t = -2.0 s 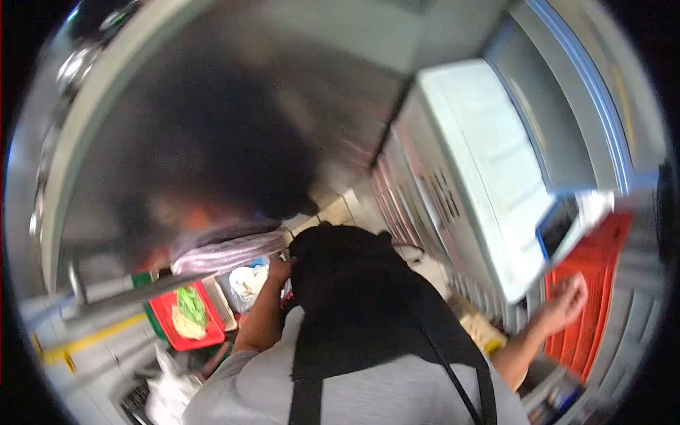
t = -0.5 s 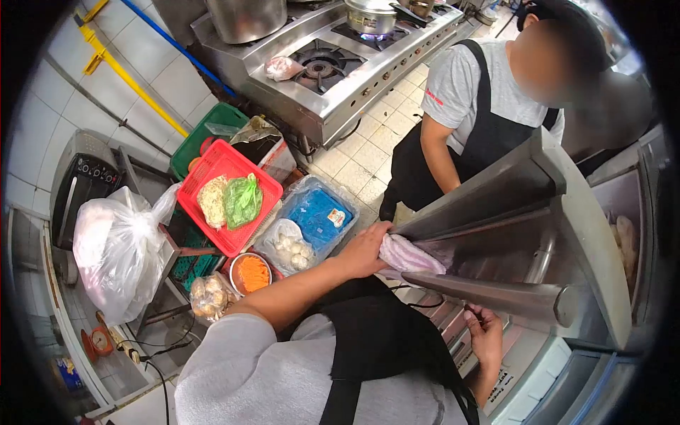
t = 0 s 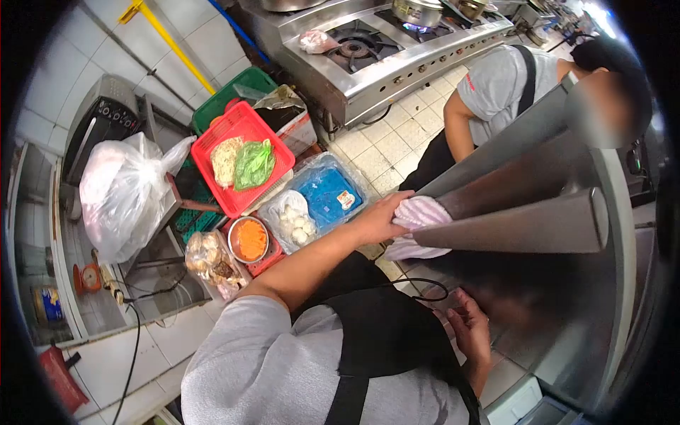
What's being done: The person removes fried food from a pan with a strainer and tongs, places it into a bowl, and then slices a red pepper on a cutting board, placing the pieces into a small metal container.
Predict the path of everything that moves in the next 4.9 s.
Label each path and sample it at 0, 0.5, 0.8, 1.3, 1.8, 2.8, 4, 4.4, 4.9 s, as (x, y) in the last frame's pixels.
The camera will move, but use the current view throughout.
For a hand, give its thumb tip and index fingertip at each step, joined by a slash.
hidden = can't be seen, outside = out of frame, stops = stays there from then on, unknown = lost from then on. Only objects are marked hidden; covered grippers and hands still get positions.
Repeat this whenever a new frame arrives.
stainless steel refrigerator door: (531, 244) (537, 249) (537, 249) (547, 222) (556, 206) (519, 194) hidden hidden hidden
left hand: (408, 233)/(411, 191) (324, 218)/(321, 201) (297, 174)/(294, 165) (358, 161)/(355, 155) (462, 177)/(482, 162) (406, 83)/(413, 87) (508, 62)/(505, 64) (526, 70)/(523, 72) (558, 81)/(554, 83)
right hand: (450, 312)/(459, 292) (453, 282)/(462, 254) (462, 238)/(478, 210) (465, 232)/(470, 211) (464, 212)/(462, 199) (445, 142)/(451, 154) (533, 121)/(533, 127) (553, 107)/(551, 108) (575, 113)/(573, 112)

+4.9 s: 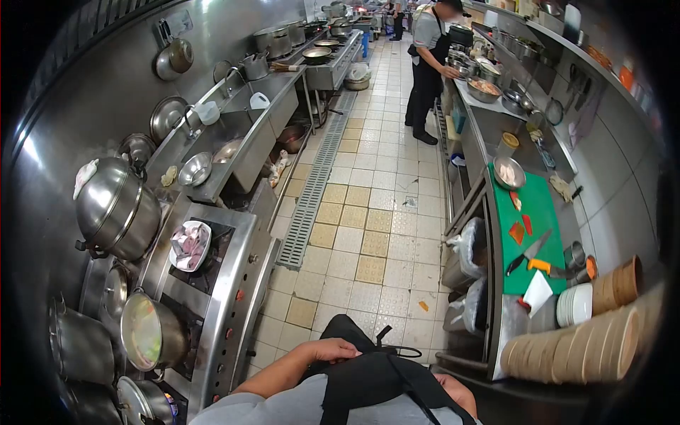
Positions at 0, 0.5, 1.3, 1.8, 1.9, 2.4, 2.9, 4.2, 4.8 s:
left hand: (360, 354)/(355, 361) (375, 255)/(370, 270) (422, 198)/(418, 207) (392, 143)/(389, 150) (384, 131)/(381, 137) (352, 151)/(348, 158) (348, 118)/(348, 123) (358, 43)/(357, 45) (362, 44)/(361, 47)
right hand: (422, 393)/(419, 385) (444, 321)/(439, 317) (456, 299)/(455, 301) (457, 194)/(457, 194) (448, 187)/(448, 188) (457, 166)/(457, 166) (406, 90)/(407, 91) (389, 52)/(391, 53) (370, 23)/(369, 21)

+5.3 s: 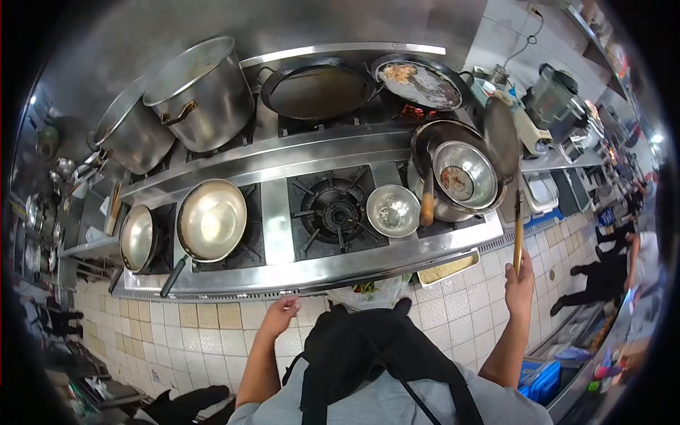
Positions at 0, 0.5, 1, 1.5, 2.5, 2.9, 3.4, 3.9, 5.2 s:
mesh strainer with wooden handle: (501, 138) (458, 74) (410, 78) (423, 79) (468, 169) stops
white square bowl: outside outside outside outside outside outside outside outside (514, 359)
left hand: (299, 307)/(297, 301) (335, 314)/(328, 312) (348, 332)/(340, 331) (335, 323)/(327, 320) (356, 282)/(351, 277) (413, 292)/(406, 288) (460, 274)/(457, 270) (457, 301)/(454, 299) (514, 358)/(509, 346)
right hand: (509, 264)/(518, 245) (482, 140)/(481, 138) (454, 123)/(454, 127) (477, 134)/(476, 138) (531, 279)/(515, 272) (529, 288)/(518, 292) (513, 356)/(508, 357) (485, 408)/(482, 409) (533, 366)/(534, 355)

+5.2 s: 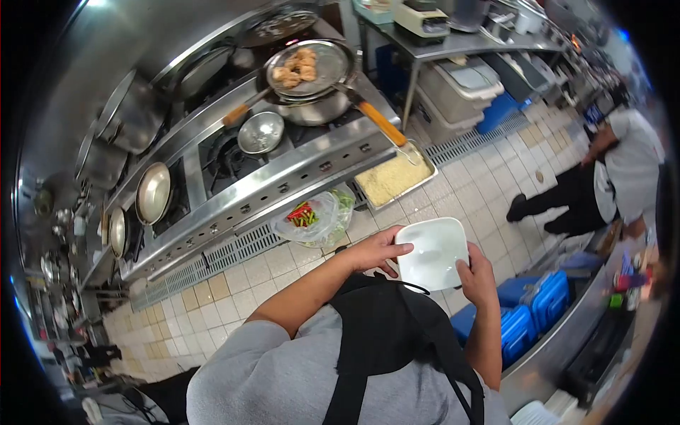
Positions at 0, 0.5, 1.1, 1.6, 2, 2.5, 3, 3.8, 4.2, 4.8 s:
white square bowl: (431, 254) (280, 159) (274, 165) (264, 164) (268, 163) (266, 149) (263, 141) (262, 135) (262, 117) (261, 112)
metal tongs: hidden (359, 60) (359, 60) (359, 60) (359, 60) (359, 60) (366, 30) (328, 72) (322, 84) (308, 72)
fried food piece: hidden (307, 74) (307, 74) (307, 74) (307, 74) (307, 74) (307, 74) (304, 73) (291, 91) (279, 97)
left hand: (410, 247)/(412, 234) (289, 202)/(288, 182) (281, 208)/(272, 203) (267, 205)/(259, 201) (273, 204)/(263, 200) (274, 193)/(267, 188) (275, 189)/(265, 181) (278, 183)/(269, 176) (280, 161)/(273, 159) (278, 153)/(273, 151)
right hand: (463, 263)/(462, 246) (382, 122)/(384, 114) (386, 116)/(388, 121) (363, 153)/(368, 152) (364, 151)/(369, 151) (370, 68)/(373, 76) (372, 28)/(373, 27) (346, 70)/(347, 65) (346, 71)/(344, 69) (328, 70)/(328, 65)

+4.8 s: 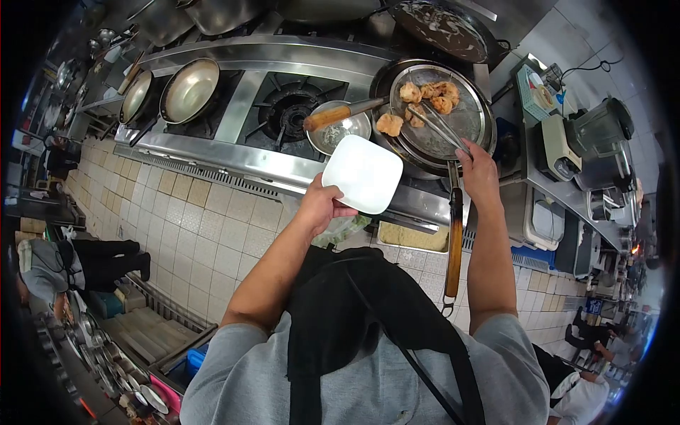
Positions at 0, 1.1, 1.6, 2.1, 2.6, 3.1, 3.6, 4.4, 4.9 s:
white square bowl: (362, 174) (362, 164) (363, 166) (362, 165) (362, 165) (363, 166) (362, 165) (354, 169) (346, 172)
metal tongs: (441, 129) (440, 151) (437, 119) (443, 136) (443, 139) (460, 135) (419, 159) (452, 124) (425, 153)
fried food piece: (390, 124) (364, 178) (363, 175) (361, 175) (361, 178) (362, 178) (361, 179) (354, 184) (348, 188)
fried food piece: (415, 116) (403, 131) (379, 162) (379, 166) (380, 167) (381, 169) (382, 170) (375, 174) (373, 178)
fried food piece: (410, 93) (410, 93) (409, 92) (377, 152) (358, 151) (355, 157) (354, 157) (345, 160) (341, 164)
fried food piece: (442, 105) (442, 105) (442, 105) (442, 105) (410, 115) (372, 144) (370, 142) (362, 144) hidden
fried food piece: (430, 91) (430, 91) (430, 91) (430, 91) (430, 91) (435, 117) (372, 153) (362, 162) (361, 168)
fried food piece: (448, 91) (448, 91) (448, 91) (448, 91) (448, 91) (448, 91) (448, 91) (420, 100) (353, 147)
right hand: (461, 151)/(465, 142) (468, 174)/(468, 163) (456, 137)/(461, 128) (473, 158)/(474, 148) (470, 159)/(470, 149) (482, 156)/(485, 144) (462, 176)/(460, 166) (480, 144)/(482, 139) (464, 175)/(462, 159)

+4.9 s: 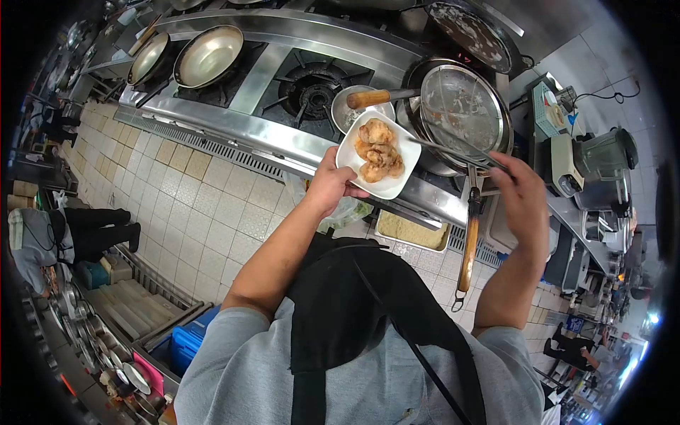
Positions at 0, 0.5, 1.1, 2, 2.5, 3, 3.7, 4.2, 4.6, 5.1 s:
white square bowl: (378, 155) (332, 191) (286, 391) outside outside hidden hidden hidden hidden hidden
metal tongs: (457, 149) (514, 178) hidden hidden hidden hidden hidden hidden hidden hidden
fried food piece: (372, 172) (330, 205) (301, 380) hidden hidden hidden hidden hidden hidden hidden
fried food piece: (394, 167) (351, 190) (291, 370) hidden hidden hidden hidden hidden hidden hidden
fried food piece: (380, 155) (331, 186) (286, 390) hidden hidden hidden hidden hidden hidden hidden
fried food piece: (376, 134) (317, 164) (269, 387) hidden hidden hidden hidden hidden hidden hidden
left hand: (354, 174)/(351, 152) (315, 218)/(305, 190) (307, 394)/(285, 389) outside outside (246, 404)/(252, 404) (125, 287)/(131, 291) (139, 283)/(146, 287) (88, 228)/(91, 231) (83, 194)/(87, 197)
right hand: (496, 174)/(493, 159) (539, 189)/(539, 176) (490, 130)/(484, 107) (340, 371)/(321, 365) (314, 322)/(303, 310) (179, 315)/(173, 306) (221, 204)/(222, 200) (132, 152)/(135, 150) (135, 152)/(138, 152) (124, 108)/(127, 107)

